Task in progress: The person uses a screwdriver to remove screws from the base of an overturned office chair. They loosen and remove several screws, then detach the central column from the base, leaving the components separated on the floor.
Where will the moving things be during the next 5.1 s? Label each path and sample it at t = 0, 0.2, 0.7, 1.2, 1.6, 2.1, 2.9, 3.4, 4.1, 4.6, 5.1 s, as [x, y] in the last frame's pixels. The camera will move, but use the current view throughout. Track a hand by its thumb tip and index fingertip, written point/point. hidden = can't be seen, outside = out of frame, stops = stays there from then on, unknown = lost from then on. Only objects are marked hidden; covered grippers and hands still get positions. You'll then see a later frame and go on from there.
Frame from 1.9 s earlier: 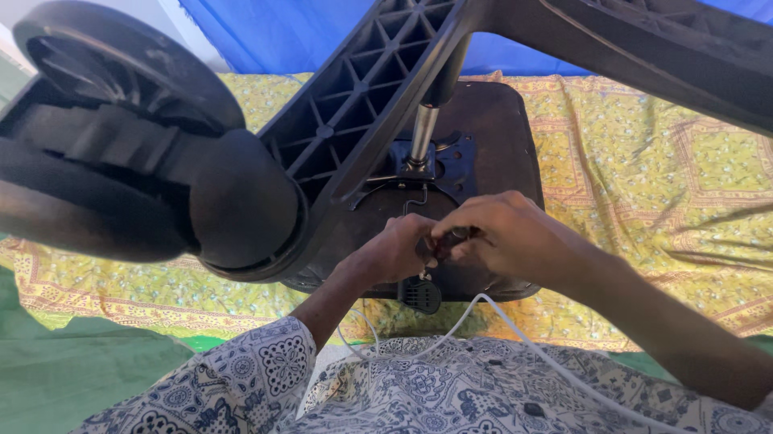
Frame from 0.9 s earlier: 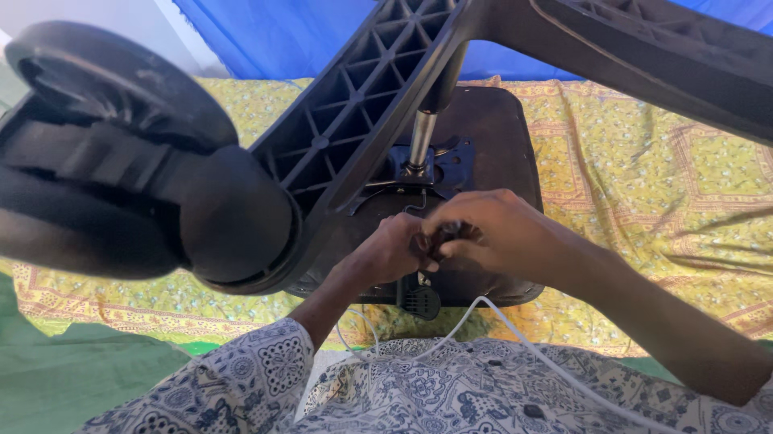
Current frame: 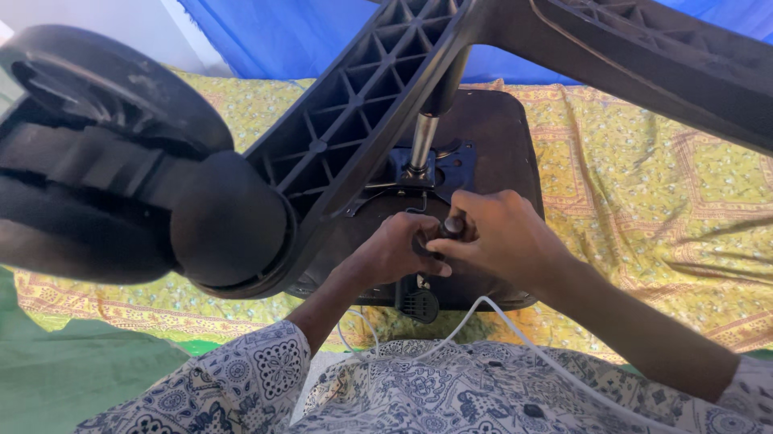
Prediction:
dark-handled screwdriver: [449, 230] [448, 236] [454, 234] [448, 244] [456, 239] [449, 242] [445, 251] [447, 245] [443, 244] [444, 252] [441, 251]
left hand: [445, 273]/[435, 248] [439, 269]/[439, 247] [447, 274]/[446, 238] [437, 268]/[445, 245] [446, 282]/[450, 247] [437, 275]/[444, 244] [435, 275]/[442, 254] [435, 281]/[446, 249] [444, 274]/[442, 251] [437, 279]/[441, 256] [433, 277]/[440, 258]
right hand: [437, 249]/[464, 231] [435, 264]/[433, 220] [434, 252]/[466, 233] [445, 266]/[440, 245] [439, 250]/[481, 251] [450, 261]/[443, 241] [449, 270]/[436, 247] [440, 265]/[457, 247] [445, 258]/[427, 231] [451, 268]/[437, 248] [438, 270]/[438, 249]

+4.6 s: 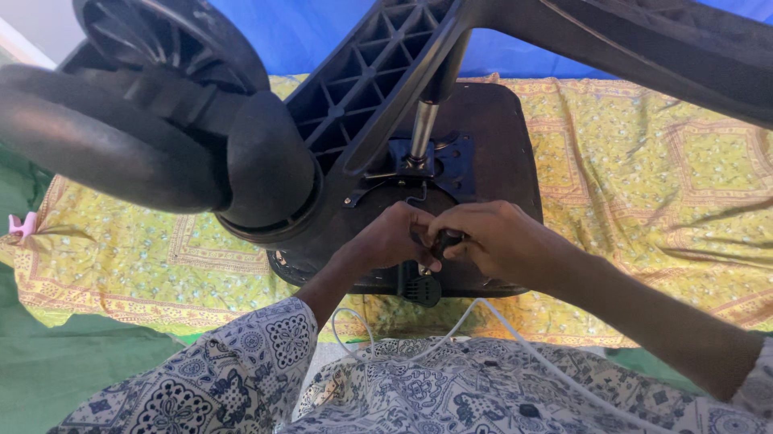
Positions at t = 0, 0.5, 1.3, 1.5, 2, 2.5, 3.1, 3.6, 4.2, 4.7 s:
dark-handled screwdriver: [443, 241] [440, 240] [448, 229] [452, 234] [445, 250] [445, 248] [472, 252] [484, 274] hidden hidden
silver screw: [424, 269] [422, 270] [421, 274] [422, 275] [423, 272] [424, 273] [452, 264] stops
left hand: [435, 269]/[439, 247] [431, 268]/[438, 249] [432, 269]/[443, 244] [436, 273]/[439, 250] [435, 274]/[447, 249] [388, 235]/[414, 226] [326, 225]/[318, 204] [334, 232]/[327, 211] [350, 212]/[350, 188] [362, 189]/[359, 170]
right hand: [450, 256]/[436, 236] [437, 259]/[437, 237] [430, 243]/[459, 239] [431, 242]/[465, 238] [450, 266]/[434, 248] [446, 263]/[444, 239] [460, 259]/[479, 254] [494, 296]/[513, 299] [507, 291]/[507, 287] [505, 277]/[508, 278]

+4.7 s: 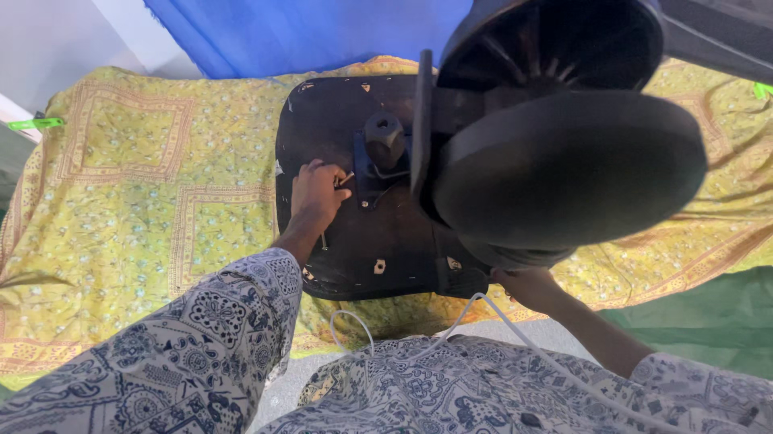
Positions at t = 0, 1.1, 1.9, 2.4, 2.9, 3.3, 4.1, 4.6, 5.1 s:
dark-handled screwdriver: hidden [468, 248] [457, 206] [443, 228] [429, 249] [424, 246] [433, 244] [443, 238] [439, 236]
black wheeled chair base: [604, 78] [604, 78] [604, 78] [462, 26] [464, 35] [462, 27] [481, 7] [501, 11] [501, 11]
silver screw: [347, 178] hidden [425, 222] [415, 243] [406, 262] [406, 261] [415, 258] [425, 253] [426, 248]
left hand: [346, 196]/[342, 177] [355, 227]/[348, 225] [418, 210]/[408, 215] [362, 78]/[407, 127] [374, 44]/[449, 131] [350, 13]/[427, 123] [349, 17]/[417, 96] [398, 199]/[380, 207] [353, 244]/[337, 219]
right hand: [492, 270]/[495, 270] [469, 273]/[477, 271] [428, 238]/[446, 235] [423, 251]/[428, 235] [418, 268]/[426, 262] [415, 269]/[418, 260] [425, 265]/[429, 256] [435, 262]/[438, 255] [435, 255]/[440, 247]

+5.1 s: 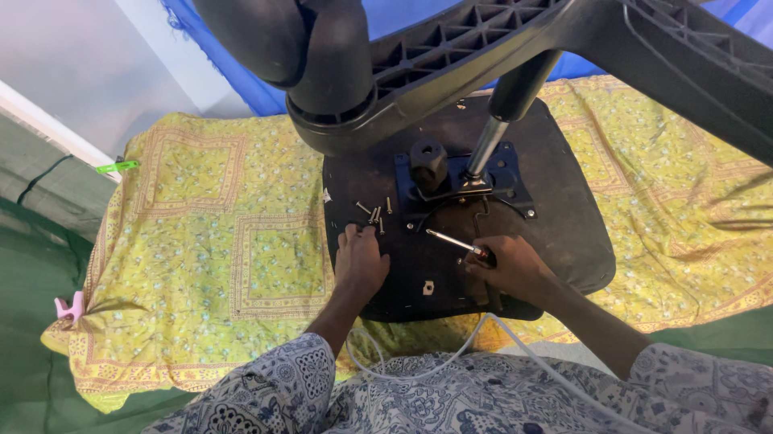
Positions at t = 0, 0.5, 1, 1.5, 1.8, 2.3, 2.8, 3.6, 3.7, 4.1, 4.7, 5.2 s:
dark-handled screwdriver: [473, 250] [478, 243] [460, 236] [466, 225] [464, 227] [462, 251] [485, 241] [474, 255] [474, 253] [462, 245] [451, 252] [463, 251]
silver screw: [460, 262] [457, 263] [443, 258] [431, 278] [431, 282] [431, 286] [431, 281] [431, 289] [431, 289] [436, 287] [441, 294] [445, 295]
left hand: [387, 259]/[370, 235] [433, 262]/[435, 246] [443, 262]/[440, 252] [431, 282]/[433, 271] [433, 287]/[433, 276] [432, 293]/[429, 282] [433, 290]/[427, 280] [431, 297]/[425, 286] [431, 297]/[426, 285] [428, 290]/[431, 273] [438, 282]/[439, 269] [445, 278]/[449, 268]
right hand: [469, 269]/[474, 261] [465, 276]/[476, 266] [445, 270]/[465, 262] [459, 262]/[480, 252] [458, 261]/[472, 255] [469, 266]/[470, 232] [484, 243]/[489, 232] [467, 265]/[480, 245] [462, 268]/[467, 240] [444, 272]/[454, 243] [459, 265]/[440, 233] [462, 268]/[447, 233]

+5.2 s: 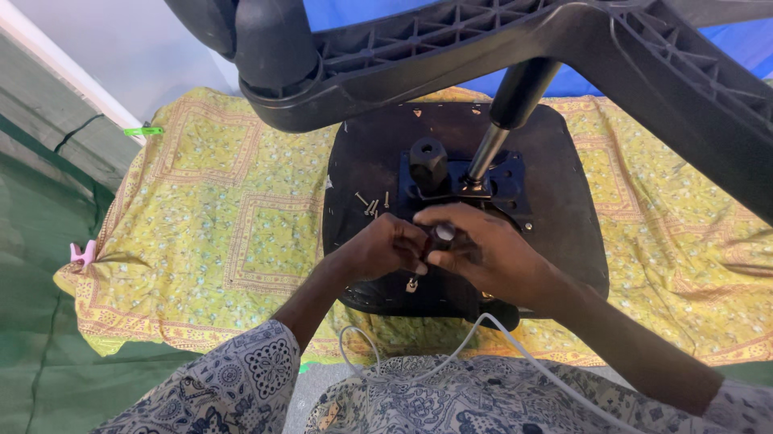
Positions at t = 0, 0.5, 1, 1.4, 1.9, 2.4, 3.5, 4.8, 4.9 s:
left hand: [424, 268]/[429, 259] [432, 279]/[433, 263] [426, 268]/[433, 253] [423, 274]/[432, 251] stops
right hand: [434, 259]/[423, 221] [427, 265]/[419, 227] [418, 265]/[424, 233] [433, 252]/[419, 221] [435, 255]/[415, 222] [430, 264]/[410, 223] [435, 266]/[419, 240] [429, 261]/[437, 228] [432, 261]/[425, 226]

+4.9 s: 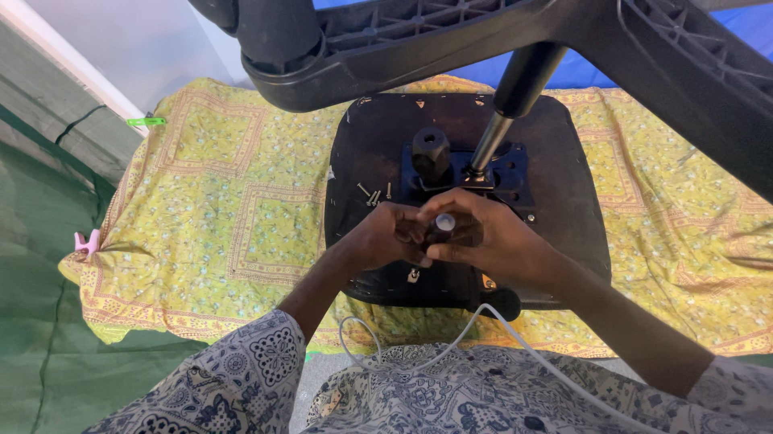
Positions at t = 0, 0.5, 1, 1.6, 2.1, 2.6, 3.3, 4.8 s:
right hand: [433, 256]/[427, 221] [432, 257]/[441, 228] [426, 259]/[434, 229] [424, 253]/[430, 223] [429, 256]/[432, 224] [433, 254]/[426, 227] [428, 254]/[426, 217] [435, 253]/[424, 228]

